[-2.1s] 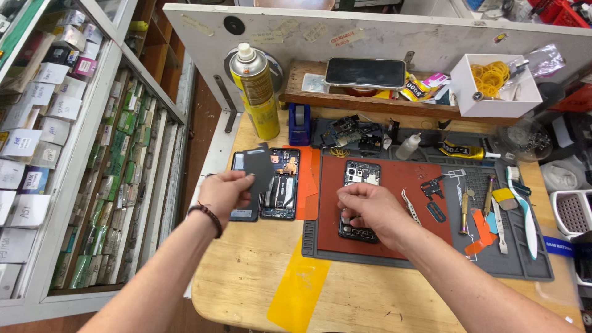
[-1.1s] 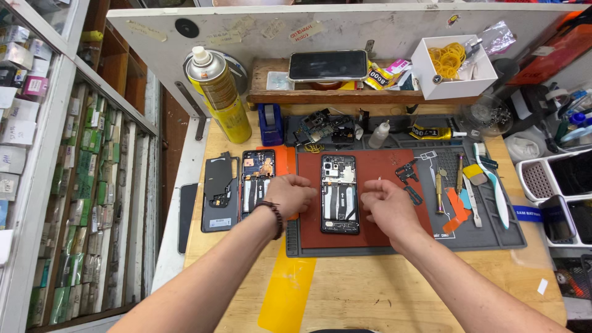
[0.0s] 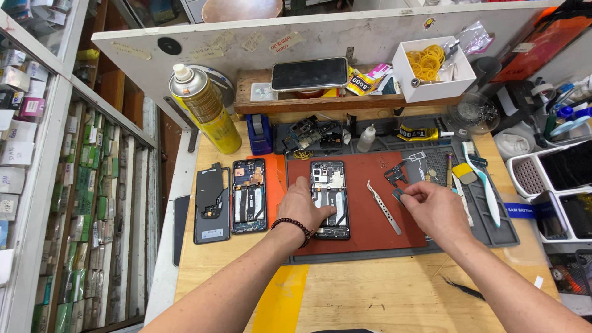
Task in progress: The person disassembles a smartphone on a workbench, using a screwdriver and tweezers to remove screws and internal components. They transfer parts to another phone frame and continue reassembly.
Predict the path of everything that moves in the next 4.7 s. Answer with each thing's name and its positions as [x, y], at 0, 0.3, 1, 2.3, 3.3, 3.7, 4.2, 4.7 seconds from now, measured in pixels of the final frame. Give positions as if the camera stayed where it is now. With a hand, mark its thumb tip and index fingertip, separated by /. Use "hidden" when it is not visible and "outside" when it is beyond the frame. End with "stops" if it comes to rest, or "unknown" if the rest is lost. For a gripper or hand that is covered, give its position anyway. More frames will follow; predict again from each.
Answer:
gold precision screwdriver: [428, 179] [428, 185] [437, 170] [333, 176] [314, 180] stops
left hand: [334, 212]/[308, 193] [331, 212]/[306, 192] [321, 212]/[297, 191] [326, 200]/[322, 196] [327, 203]/[322, 199] [326, 200]/[322, 197] [321, 194]/[320, 194] [319, 190]/[319, 191]
right hand: [406, 197]/[410, 194] [421, 190]/[435, 193] [427, 163]/[421, 165] [342, 171]/[346, 159] [323, 173]/[329, 168] [324, 172]/[318, 166] [326, 166]/[325, 161] [326, 176]/[326, 163]

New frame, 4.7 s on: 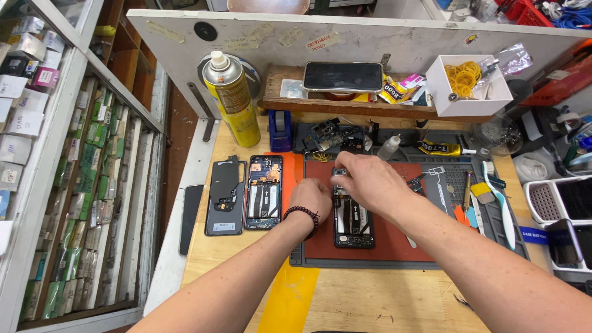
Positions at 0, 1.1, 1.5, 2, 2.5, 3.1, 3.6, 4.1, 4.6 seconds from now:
gold precision screwdriver: [337, 180] [377, 166] [375, 168] [375, 170] [375, 167] [361, 160] [352, 168] [353, 165] [352, 163]
left hand: [327, 192]/[326, 193] [311, 168]/[313, 165] [312, 171]/[312, 166] [320, 175]/[315, 171] [330, 199]/[325, 183] [334, 198]/[329, 185] stops
right hand: [339, 180]/[340, 166] [368, 167]/[371, 160] [367, 169]/[370, 161] [370, 168]/[372, 159] [369, 169]/[371, 159] [356, 165]/[364, 160] [355, 166]/[343, 156] [355, 167]/[342, 159] [355, 165]/[348, 156]

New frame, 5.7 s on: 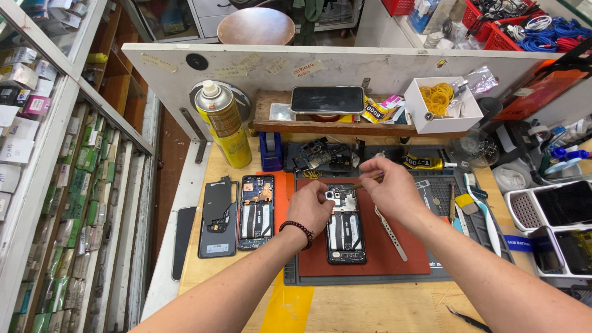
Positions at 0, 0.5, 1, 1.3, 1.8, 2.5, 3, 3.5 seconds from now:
gold precision screwdriver: [368, 180] [369, 182] [370, 184] [370, 185] [356, 188] [371, 187] [366, 182] [361, 172]
left hand: [331, 204]/[324, 192] [326, 209]/[320, 201] [325, 209]/[322, 201] [325, 209]/[321, 201] [328, 210]/[320, 203] [300, 188]/[299, 189] [308, 201]/[301, 196] [312, 207]/[312, 204]
right hand: [362, 179]/[362, 170] [364, 182]/[364, 173] [364, 183]/[364, 173] [366, 183]/[366, 174] [352, 184]/[351, 177] [368, 184]/[368, 175] [360, 180]/[362, 171] [359, 177]/[357, 166]

